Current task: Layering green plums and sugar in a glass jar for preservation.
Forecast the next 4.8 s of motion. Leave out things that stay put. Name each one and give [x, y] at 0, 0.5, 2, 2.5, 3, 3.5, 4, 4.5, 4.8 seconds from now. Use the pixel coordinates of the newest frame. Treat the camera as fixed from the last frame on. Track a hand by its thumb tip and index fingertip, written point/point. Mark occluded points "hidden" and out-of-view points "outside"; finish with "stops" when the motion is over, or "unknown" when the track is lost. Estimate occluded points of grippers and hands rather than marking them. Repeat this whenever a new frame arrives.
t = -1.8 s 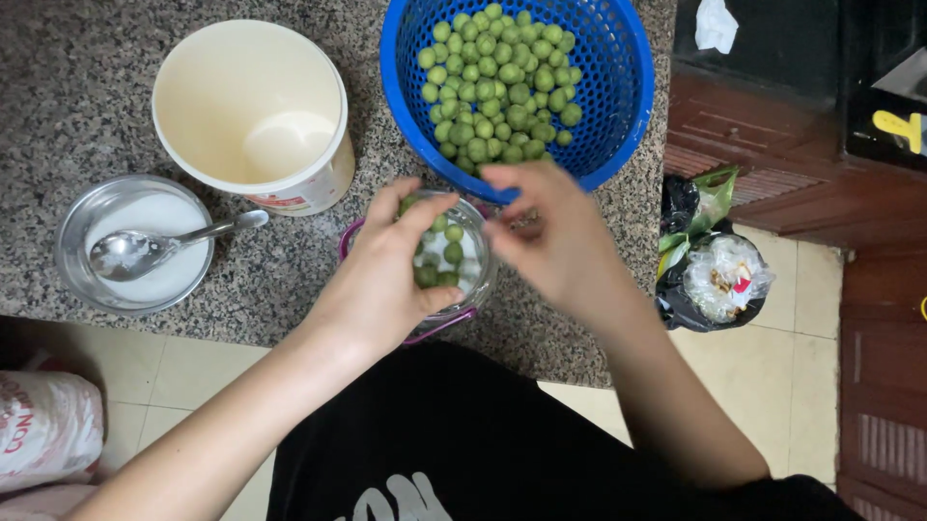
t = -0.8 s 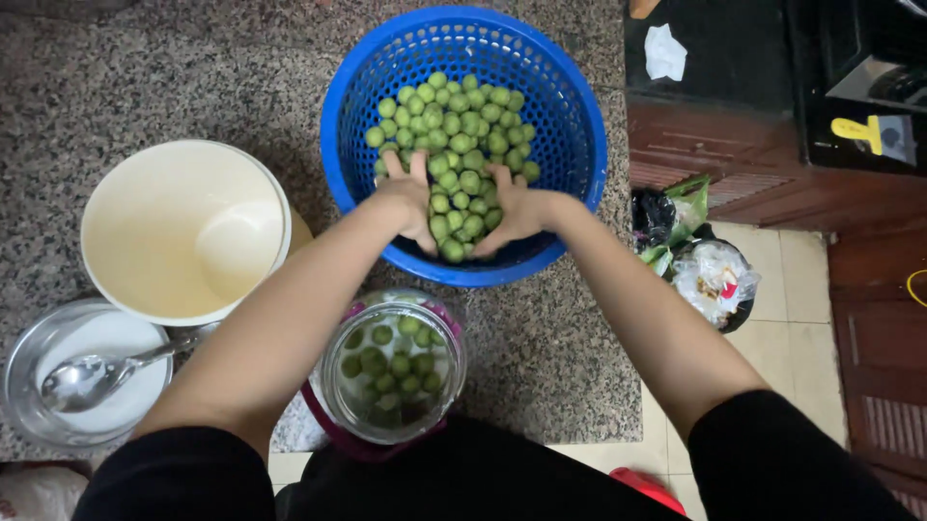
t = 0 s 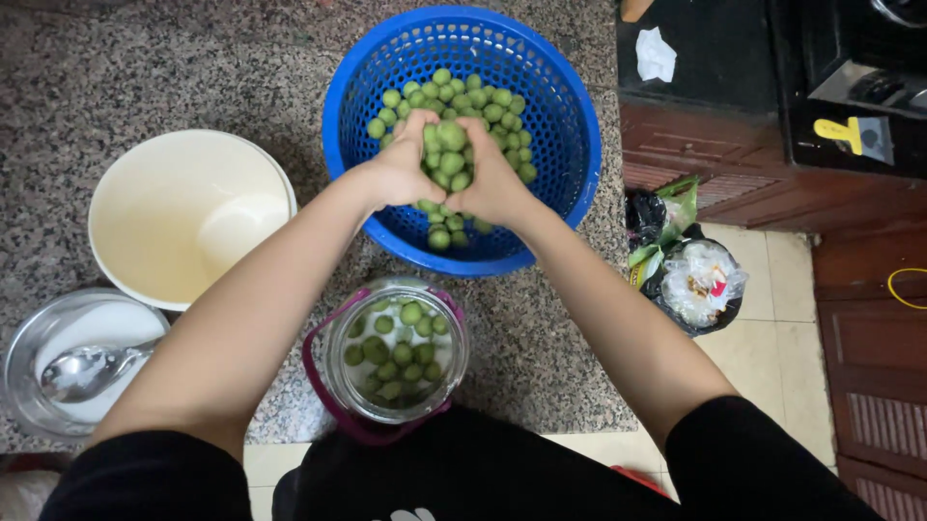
large handful of green plums: [446, 155] [459, 217] hidden hidden hidden hidden hidden hidden hidden
small handful of green plums: hidden hidden hidden [463, 179] [475, 211] hidden hidden hidden hidden
left hand: [446, 198]/[439, 124] [432, 271]/[439, 161] [305, 387]/[306, 364] [280, 400]/[282, 375] [261, 419]/[267, 388] [281, 431]/[292, 399] [343, 340]/[349, 312] [346, 348]/[349, 309] [352, 344]/[356, 305]
right hand: [446, 202]/[445, 125] [439, 287]/[456, 166] [493, 268]/[496, 266] [432, 235]/[450, 179] [459, 237]/[453, 226] [432, 367]/[443, 336] [427, 362]/[451, 338] [432, 362]/[455, 343] [444, 351]/[459, 342]

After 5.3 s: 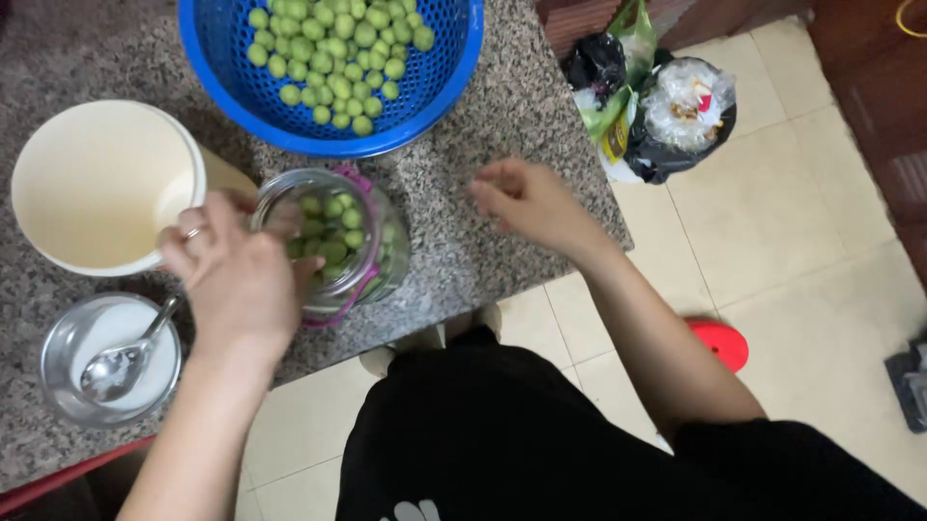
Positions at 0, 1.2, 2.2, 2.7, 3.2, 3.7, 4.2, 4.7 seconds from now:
steel bowl: [110, 360] [110, 360] [110, 360] [110, 360] [110, 360] [110, 360] [110, 360] [102, 331]
large metal spoon: [135, 352] [135, 352] [135, 352] [135, 352] [135, 352] [135, 352] [135, 352] [131, 314]
left hand: [317, 254]/[292, 218] [276, 308]/[266, 285] [240, 328]/[232, 304] [228, 345]/[220, 317] [246, 348]/[241, 319] [202, 350]/[176, 325] [108, 391]/[117, 392] [108, 374]/[110, 363]
right hand: [476, 190]/[475, 184] [354, 100]/[343, 85] [346, 231]/[355, 233] [365, 214]/[374, 208] [317, 235]/[333, 237] [284, 221]/[281, 227] [154, 311]/[109, 296] [157, 251]/[173, 266]

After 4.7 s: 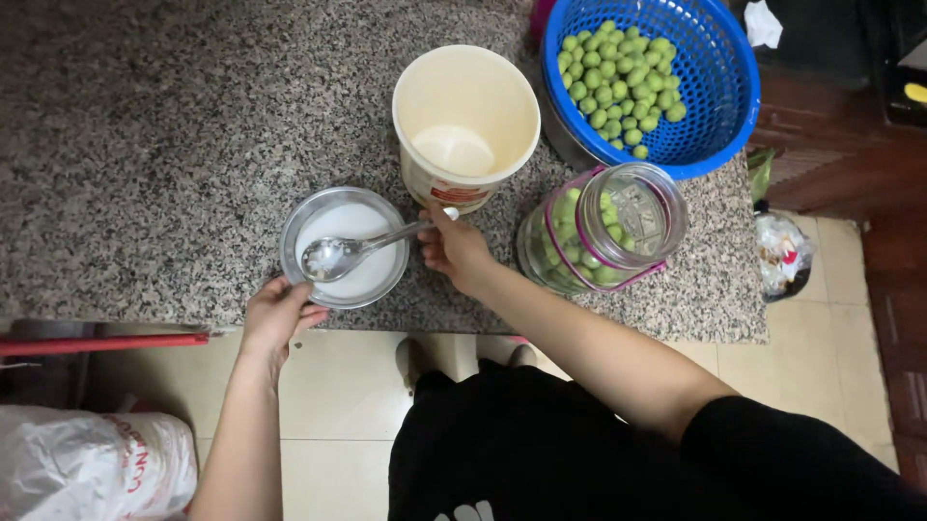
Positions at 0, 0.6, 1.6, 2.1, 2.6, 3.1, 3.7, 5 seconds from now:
steel bowl: [345, 247] [366, 276] [572, 403] [613, 345] [571, 314] [529, 298] [611, 269] [608, 242]
large metal spoon: [369, 245] [414, 260] [619, 367] [728, 308] [748, 264] [767, 279] [778, 310] [724, 291]
left hand: [306, 285]/[298, 277] [302, 312]/[300, 286] [509, 448]/[495, 420] [539, 378]/[530, 353] [499, 346]/[492, 324] [455, 334]/[451, 316] [532, 304]/[522, 272] [529, 276]/[520, 235]
right hand: [435, 206]/[425, 222] [481, 319]/[460, 307] [763, 355]/[722, 349] [913, 315]/[865, 304] [908, 269]/[860, 260] [863, 292]/[824, 280] [849, 370]/[825, 349] [880, 283]/[817, 279]

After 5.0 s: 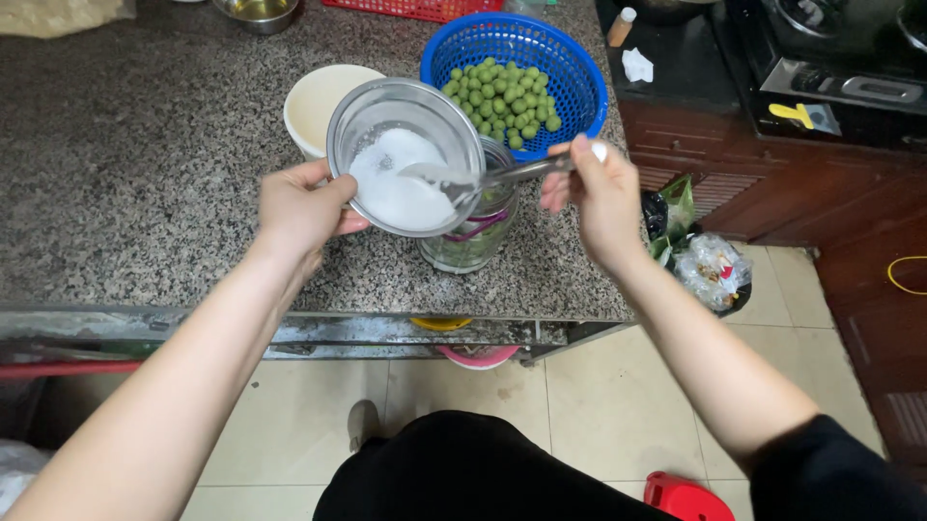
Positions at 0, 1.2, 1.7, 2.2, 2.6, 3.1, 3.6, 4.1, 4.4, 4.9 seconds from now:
steel bowl: [406, 156] [368, 165] [365, 165] [387, 135] [405, 141] [477, 109] [487, 127] [498, 125] [501, 124] [510, 123]
large metal spoon: [492, 177] [541, 166] [533, 173] [505, 132] [493, 127] [540, 107] [553, 128] [546, 158] [540, 167] [544, 176]
left hand: [345, 187]/[344, 164] [316, 204]/[312, 190] [311, 206]/[309, 188] [332, 191]/[321, 157] [343, 185]/[332, 152] [413, 139]/[404, 103] [425, 150]/[421, 113] [430, 147]/[432, 111] [427, 147]/[434, 110] [437, 145]/[453, 119]
right hand: [582, 141]/[551, 154] [655, 148]/[626, 152] [596, 176]/[575, 176] [612, 157]/[581, 149] [582, 158]/[560, 152] [593, 169]/[575, 157] [596, 196]/[583, 186] [571, 224]/[563, 218] [564, 230]/[555, 224] [562, 236]/[555, 230]

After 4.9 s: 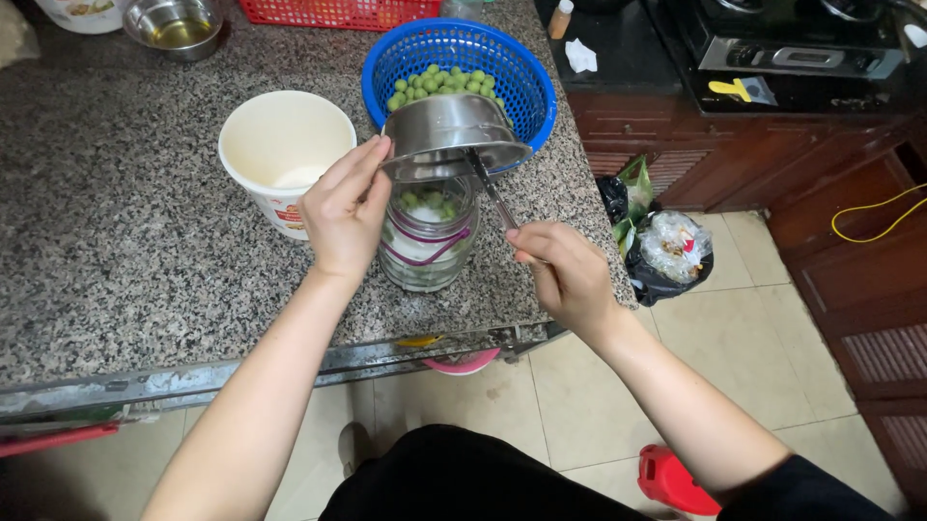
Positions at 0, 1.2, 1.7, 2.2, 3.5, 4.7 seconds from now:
steel bowl: [450, 137] [247, 415] outside outside hidden outside
large metal spoon: [491, 190] [312, 396] outside outside hidden outside
left hand: [377, 166]/[390, 139] [261, 500]/[238, 500] outside outside unknown
right hand: [516, 250]/[508, 243] [398, 322]/[376, 325] outside outside unknown

